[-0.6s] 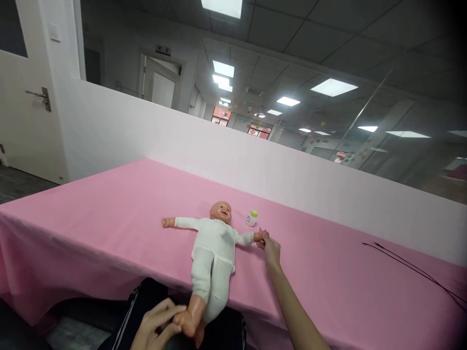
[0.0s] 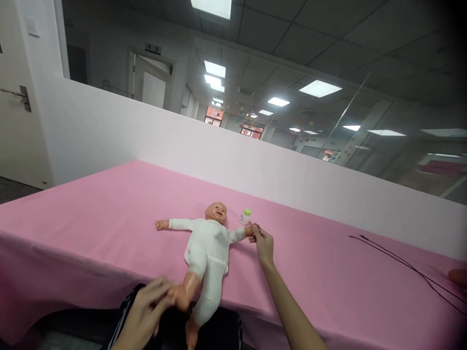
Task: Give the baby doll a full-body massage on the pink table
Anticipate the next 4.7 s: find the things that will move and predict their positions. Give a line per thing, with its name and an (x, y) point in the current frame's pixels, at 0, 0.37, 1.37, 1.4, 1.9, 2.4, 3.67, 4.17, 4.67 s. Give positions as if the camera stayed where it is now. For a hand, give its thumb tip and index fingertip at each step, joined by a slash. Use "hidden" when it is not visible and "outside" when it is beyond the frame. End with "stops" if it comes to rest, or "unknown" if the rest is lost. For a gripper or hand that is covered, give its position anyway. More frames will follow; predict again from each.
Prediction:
left hand: (176, 291)/(183, 283) (175, 323)/(179, 320) (183, 319)/(188, 311) (183, 319)/(188, 311) (206, 242)/(207, 239) (170, 317)/(176, 313) (176, 340)/(181, 317) (170, 227)/(168, 220) (186, 210)/(181, 214)
right hand: (252, 223)/(248, 228) (255, 228)/(253, 236) (255, 228)/(252, 237) (255, 227)/(252, 236) (229, 234)/(225, 238) (256, 230)/(253, 238) unknown

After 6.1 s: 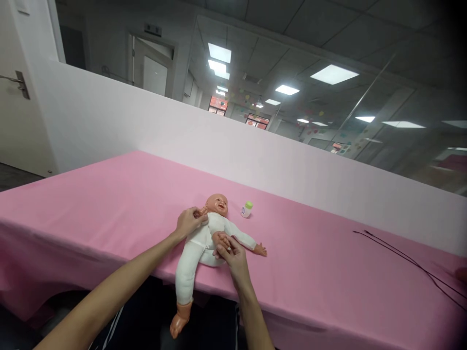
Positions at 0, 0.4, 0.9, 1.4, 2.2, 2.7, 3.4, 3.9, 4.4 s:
left hand: (208, 215)/(202, 217) (178, 200)/(175, 204) (207, 217)/(202, 220) (180, 200)/(178, 205) (174, 205)/(172, 211) (207, 220)/(204, 222) (199, 214)/(197, 213) (176, 204)/(173, 202) (172, 201)/(168, 198)
right hand: (218, 244)/(218, 233) outside/(223, 333) (216, 247)/(218, 235) unknown

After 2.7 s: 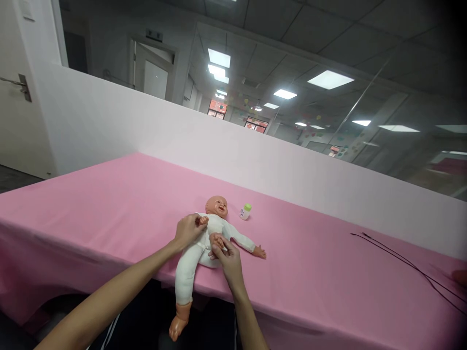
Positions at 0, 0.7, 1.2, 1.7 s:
left hand: (207, 222)/(203, 224) (198, 216)/(197, 215) (176, 206)/(173, 204) (172, 204)/(168, 200)
right hand: (214, 243)/(214, 233) (222, 267)/(222, 253) outside/(226, 326) (254, 327)/(234, 307)

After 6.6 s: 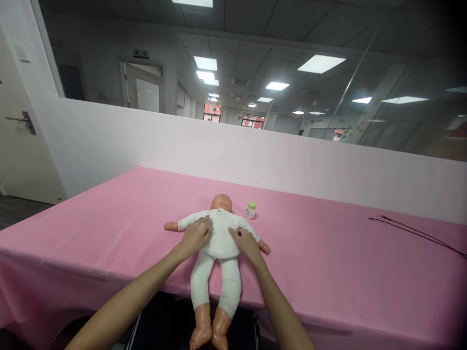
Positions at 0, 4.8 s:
left hand: (212, 229)/(214, 228) (212, 233)/(227, 226)
right hand: (232, 227)/(233, 235) (218, 234)/(218, 220)

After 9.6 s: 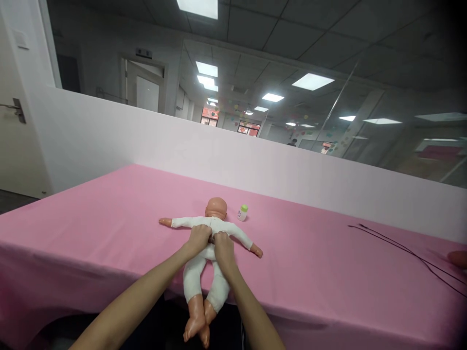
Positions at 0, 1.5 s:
left hand: (210, 236)/(211, 241) (206, 225)/(206, 231)
right hand: (217, 239)/(212, 244) (223, 231)/(221, 230)

